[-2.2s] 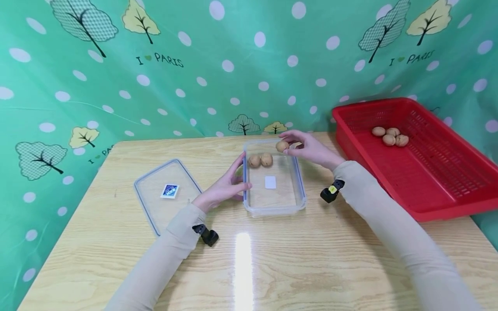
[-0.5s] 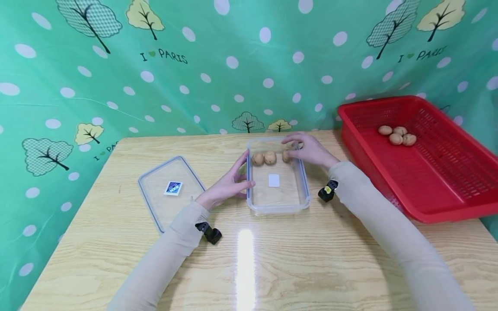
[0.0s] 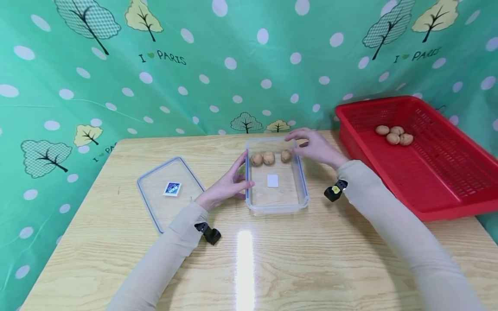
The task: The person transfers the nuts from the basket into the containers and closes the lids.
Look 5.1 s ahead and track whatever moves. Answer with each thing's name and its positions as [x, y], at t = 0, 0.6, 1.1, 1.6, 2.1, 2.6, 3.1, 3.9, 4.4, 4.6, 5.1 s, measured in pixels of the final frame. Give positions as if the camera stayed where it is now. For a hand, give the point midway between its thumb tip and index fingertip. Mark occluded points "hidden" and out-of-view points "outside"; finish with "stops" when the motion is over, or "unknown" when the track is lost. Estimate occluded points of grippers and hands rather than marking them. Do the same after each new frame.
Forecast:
walnut: [393, 139] [393, 139] [393, 139] [393, 139] [393, 139] [393, 139] [393, 139] [391, 139] [391, 139] [387, 144] [382, 141]
right hand: [287, 145] [291, 148] [304, 150] [324, 140] [353, 121] [367, 121] [373, 127] [383, 134] [388, 137] [383, 142] [380, 139]

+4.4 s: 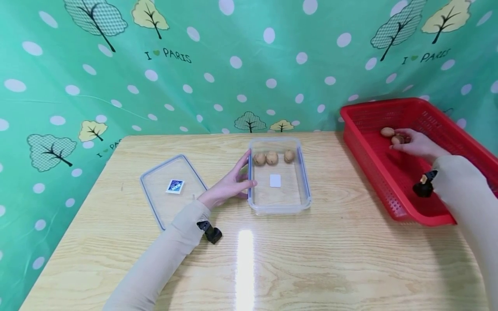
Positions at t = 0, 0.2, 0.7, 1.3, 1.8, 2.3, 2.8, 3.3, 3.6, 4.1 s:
walnut: [397, 141] [393, 147] [388, 144] [387, 130] [380, 125] [358, 127] [326, 140] [300, 154] [290, 158] [275, 163]
right hand: [394, 139] [389, 144] [386, 141] [385, 129] [378, 122] [356, 125] [322, 139] [297, 153] [287, 157] [271, 163]

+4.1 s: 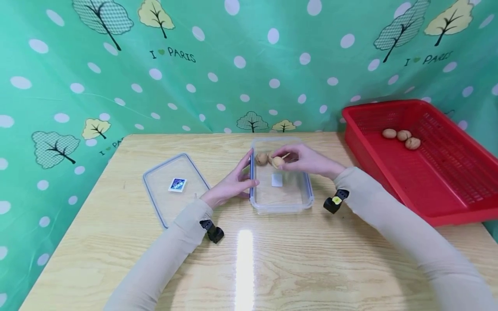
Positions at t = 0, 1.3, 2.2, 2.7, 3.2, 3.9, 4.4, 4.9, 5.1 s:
walnut: [278, 162] [262, 172] stops
right hand: [274, 163] [262, 165] [283, 163] [301, 154] [326, 138] [361, 128] [375, 125] [384, 127] [387, 129]

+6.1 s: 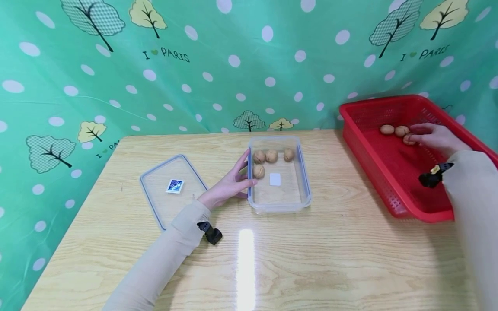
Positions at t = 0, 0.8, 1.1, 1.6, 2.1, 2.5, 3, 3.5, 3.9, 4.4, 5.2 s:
walnut: [409, 140] [410, 143] [399, 143] [390, 146] [386, 142] [384, 136] [388, 125] [383, 118] [368, 124] [342, 136] [312, 152]
right hand: [408, 134] [403, 143] [402, 143] [390, 144] [387, 140] [385, 136] [389, 123] [385, 116] [370, 122] [342, 137] [311, 152]

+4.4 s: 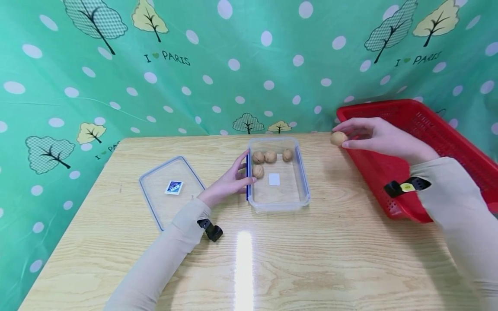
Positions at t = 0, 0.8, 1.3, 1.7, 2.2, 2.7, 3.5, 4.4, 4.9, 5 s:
walnut: [338, 138] [310, 154] [297, 161] [283, 159] [268, 157] [262, 160] [263, 165] stops
left hand: [249, 164] [249, 162] [247, 161] [245, 160] [242, 160] [242, 159] [242, 160] [244, 155] stops
right hand: [339, 139] [309, 153] [295, 162] [280, 160] [265, 157] [256, 160] [261, 162] [299, 150] [326, 133] [333, 128]

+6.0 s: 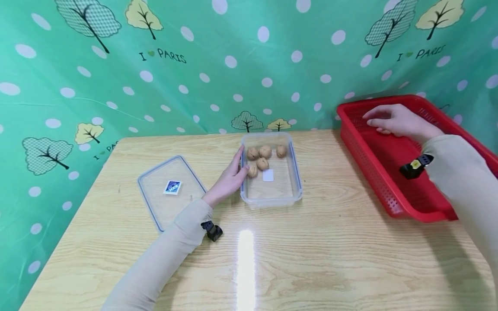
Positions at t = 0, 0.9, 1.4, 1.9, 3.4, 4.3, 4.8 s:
walnut: [399, 131] [399, 131] [397, 131] [400, 134] [382, 122] [365, 121] [340, 139]
right hand: [366, 121] [391, 128] [400, 130] [402, 135] [384, 120] [366, 121] [338, 139]

